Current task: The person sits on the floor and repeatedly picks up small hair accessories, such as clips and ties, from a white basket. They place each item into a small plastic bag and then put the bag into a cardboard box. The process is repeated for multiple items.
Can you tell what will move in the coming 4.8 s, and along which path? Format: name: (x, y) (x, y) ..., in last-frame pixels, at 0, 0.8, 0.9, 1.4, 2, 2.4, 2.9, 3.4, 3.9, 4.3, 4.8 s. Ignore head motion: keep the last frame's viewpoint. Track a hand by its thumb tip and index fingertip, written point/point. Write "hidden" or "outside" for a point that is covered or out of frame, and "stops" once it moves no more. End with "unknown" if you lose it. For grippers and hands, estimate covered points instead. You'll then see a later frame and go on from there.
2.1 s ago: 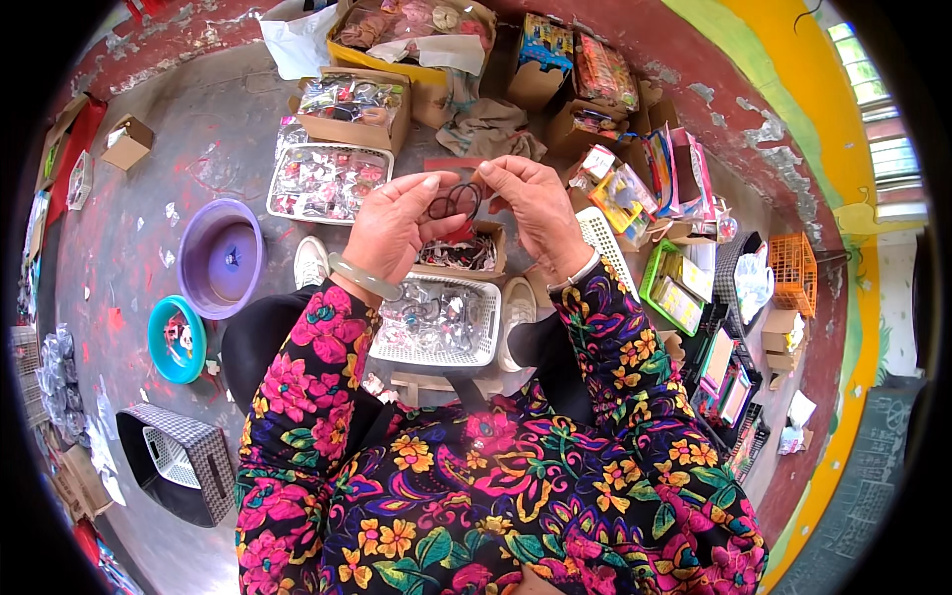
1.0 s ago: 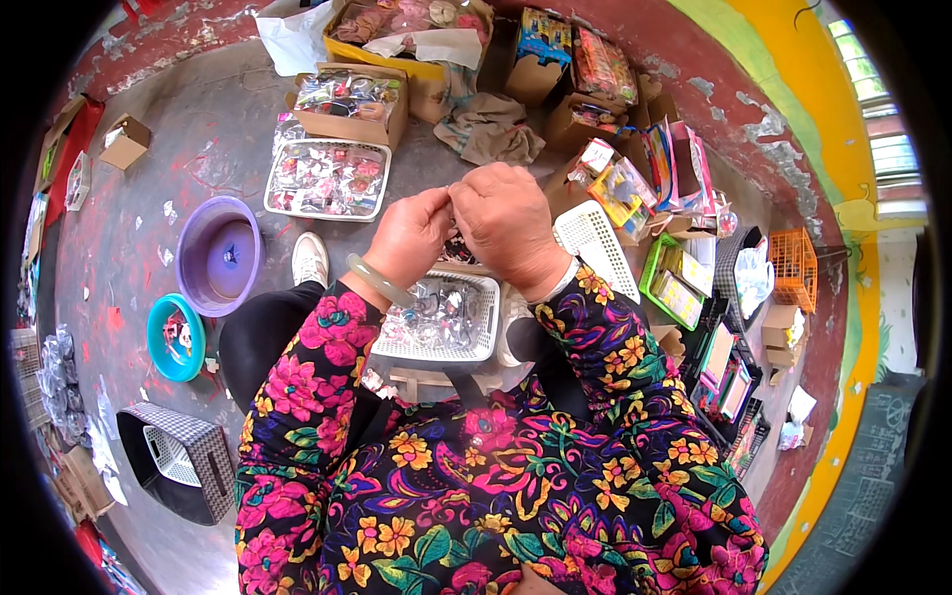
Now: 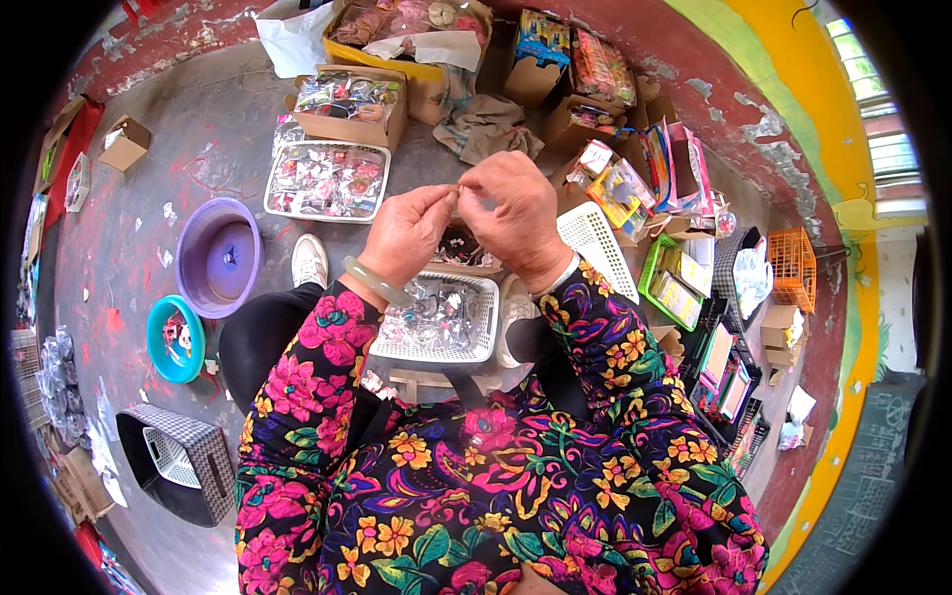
clear bag with black hair ties and red star: (458, 235) (440, 200) (442, 200) (431, 205) (407, 217) (395, 221) (406, 221) (415, 223) (467, 223) (460, 181) (470, 197)
red peel-off strip: hidden (539, 157) (548, 165) (645, 388) hidden hidden hidden hidden hidden hidden hidden
dark gray cloth scrap: hidden hidden hidden (635, 459) (612, 436) (616, 429) (625, 437) (625, 437) hidden hidden hidden
left hand: (450, 196)/(461, 194) (419, 171)/(441, 170) (419, 170)/(441, 170) (421, 175)/(438, 176) (402, 186)/(415, 188) (390, 193)/(402, 194) (395, 193)/(409, 195) (403, 196)/(419, 198) (436, 178)/(462, 183) (422, 148)/(454, 147) (454, 177)/(464, 167)
right hand: (471, 190)/(472, 187) (561, 151)/(556, 144) (579, 156)/(574, 150) (658, 376)/(655, 375) (608, 411)/(612, 413) (621, 417)/(612, 421) (660, 403)/(641, 404) (653, 387)/(638, 384) (573, 246)/(564, 208) (484, 167)/(471, 160) (496, 179)/(484, 179)

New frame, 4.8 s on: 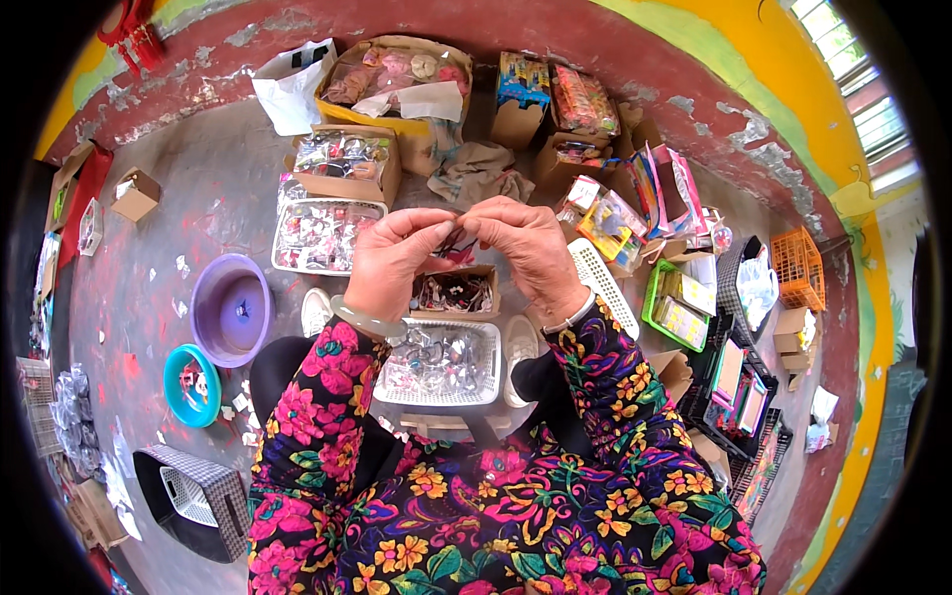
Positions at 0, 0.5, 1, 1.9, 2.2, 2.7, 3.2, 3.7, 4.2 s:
clear bag with black hair ties and red star: (455, 244) (462, 262) (472, 275) (465, 278) (453, 261) (457, 271) (451, 260) (468, 266) (469, 280)
left hand: (439, 226)/(448, 217) (436, 235)/(451, 228) (429, 240)/(454, 234) (435, 247)/(452, 243) (424, 240)/(438, 234) (445, 253)/(457, 246) (416, 234)/(434, 231) (432, 238)/(448, 228) (459, 271)/(459, 263)
right hand: (477, 224)/(467, 226) (481, 238)/(467, 223) (493, 247)/(471, 238) (496, 261)/(473, 257) (500, 237)/(483, 223) (476, 259)/(473, 252) (506, 227)/(500, 224) (491, 243)/(484, 239) (476, 273)/(475, 268)

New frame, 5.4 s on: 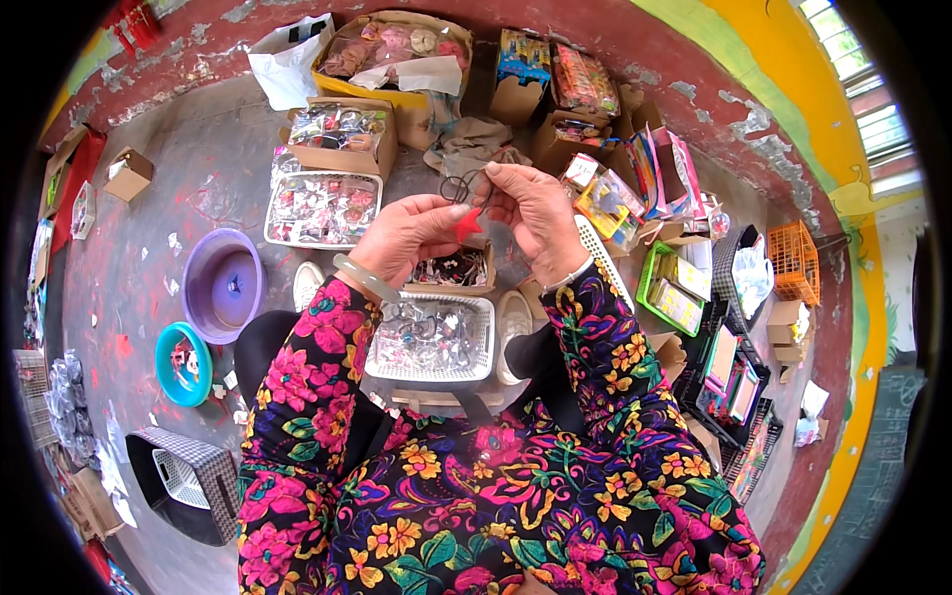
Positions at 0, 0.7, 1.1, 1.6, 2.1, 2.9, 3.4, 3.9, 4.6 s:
clear bag with black hair ties and red star: (467, 201) (464, 189) (461, 180) (460, 178) (461, 173) (472, 167) (436, 189) (423, 184) (424, 206)
left hand: (453, 206)/(463, 208) (454, 213)/(456, 208) (456, 216)/(454, 212) (457, 212)/(463, 213) (451, 212)/(458, 207) (437, 196)/(442, 194) (429, 191)/(434, 188) (429, 197)/(431, 188) (427, 188)/(434, 182)
right hand: (498, 165)/(487, 174) (471, 186)/(463, 192) (470, 181)/(462, 191) (471, 181)/(463, 192) (466, 186)/(458, 192) (475, 183)/(467, 186) (448, 212)/(446, 220) (452, 216)/(451, 226) (468, 197)/(461, 199)

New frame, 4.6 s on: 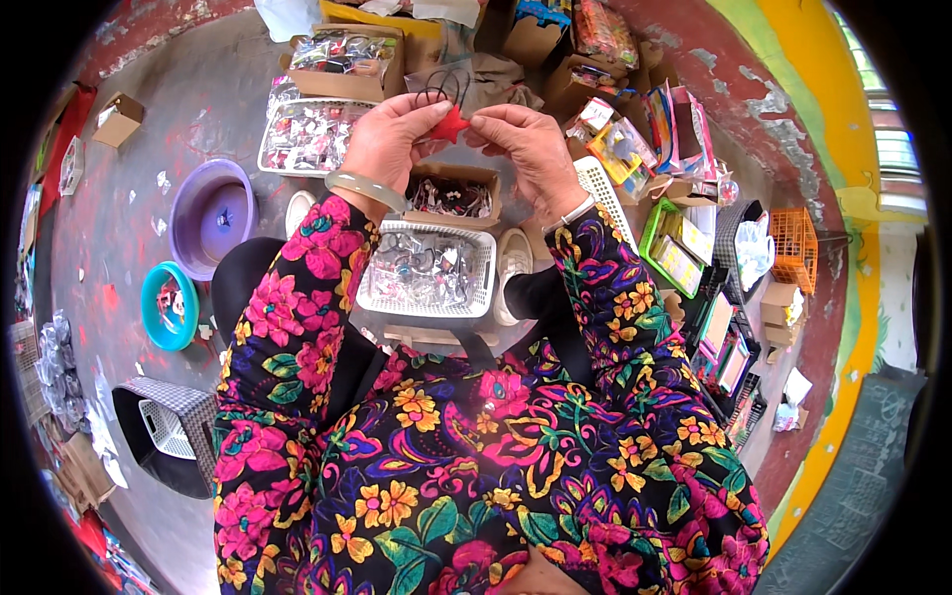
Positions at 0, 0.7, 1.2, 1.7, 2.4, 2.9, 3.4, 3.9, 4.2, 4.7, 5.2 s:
clear bag with black hair ties and red star: (445, 104) (403, 249) (399, 252) (399, 252) (399, 252) (399, 252) (399, 252) (399, 252) (399, 252) hidden hidden
stack of clear bags with red tops: hidden hidden hidden hidden (607, 213) (607, 213) (607, 213) (607, 213) (602, 218) (511, 170) (357, 154)
left hand: (437, 104)/(445, 99) (355, 103)/(378, 101) (366, 110)/(390, 105) (376, 94)/(397, 101) (389, 101)/(394, 119) (399, 106)/(407, 122) unknown
right hand: (482, 117)/(473, 120) (429, 244)/(426, 244) (417, 292)/(419, 301) (405, 245)/(408, 253) (603, 229)/(607, 227) (573, 223)/(592, 212) (585, 221)/(593, 218) (581, 239)/(600, 236) (583, 239)/(596, 238) (544, 171)/(536, 161) (446, 132)/(457, 134)

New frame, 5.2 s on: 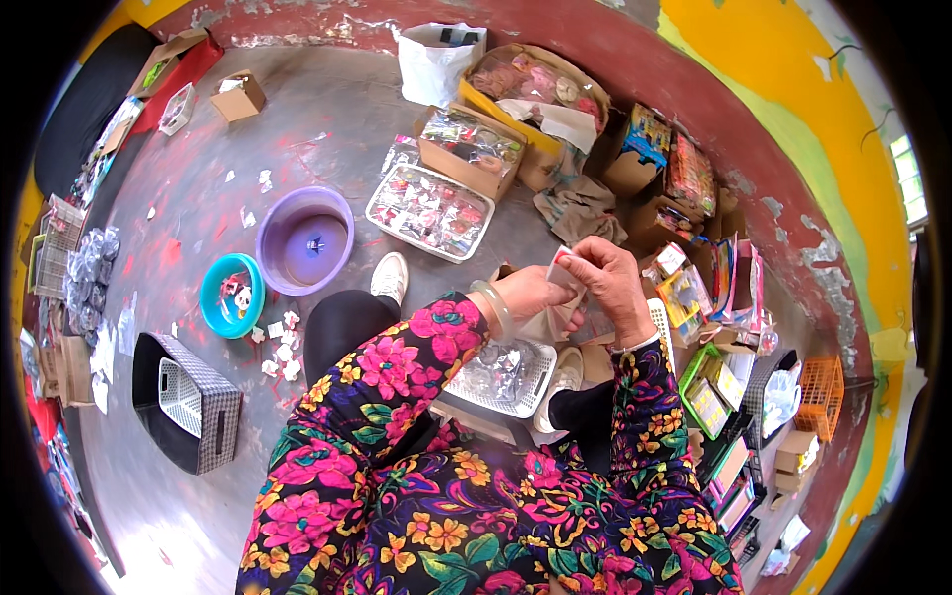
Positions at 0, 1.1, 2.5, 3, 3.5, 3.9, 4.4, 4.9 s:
stack of clear bags with red tops: (562, 286) (580, 265) (572, 264) (568, 258) (569, 262) (558, 257) (553, 252) (555, 246)
left hand: (576, 294)/(584, 298) (570, 272)/(580, 263) (565, 269)/(571, 260) (566, 265)/(571, 256) (565, 276)/(572, 266) (563, 261)/(567, 249) (554, 259)/(560, 243) (552, 261)/(560, 243)
right hand: (565, 260)/(571, 263) (568, 258)/(573, 265) (561, 258)/(567, 264) (565, 251)/(564, 259) (558, 254)/(557, 259) (590, 242)/(586, 247) (563, 266)/(570, 254) (557, 261)/(567, 246)

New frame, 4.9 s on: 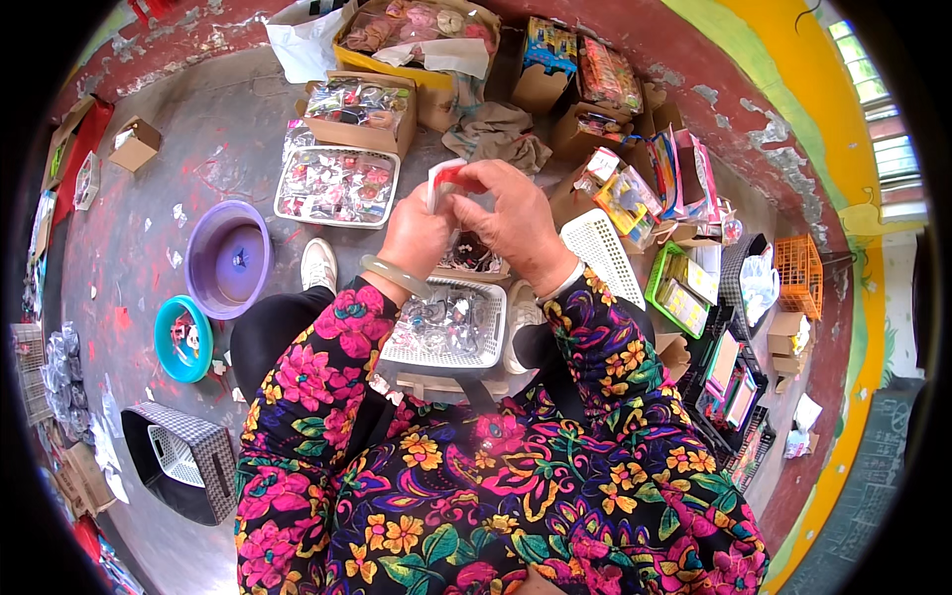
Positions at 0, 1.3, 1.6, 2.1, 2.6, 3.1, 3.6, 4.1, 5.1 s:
stack of clear bags with red tops: (445, 187) (463, 239) (463, 245) (478, 243) (609, 249) (597, 274) hidden hidden hidden
single clear bag with red strip: hidden hidden (525, 185) (559, 266) (625, 303) (588, 270) (512, 208) (470, 223) (490, 205)
left hand: (458, 201)/(463, 180) (486, 257)/(490, 241) (482, 262)/(487, 250) (487, 268)/(496, 245) (469, 229)/(472, 227) (469, 233)/(471, 231) (446, 170)/(452, 176) (476, 232)/(479, 224) (431, 200)/(443, 173)
right hand: (456, 201)/(464, 182) (493, 191)/(485, 192) (537, 150)/(527, 157) (512, 226)/(508, 222) (624, 264)/(627, 271) (640, 276)/(631, 290) (524, 189)/(513, 170) (478, 211)/(468, 209) (481, 186)/(476, 193)

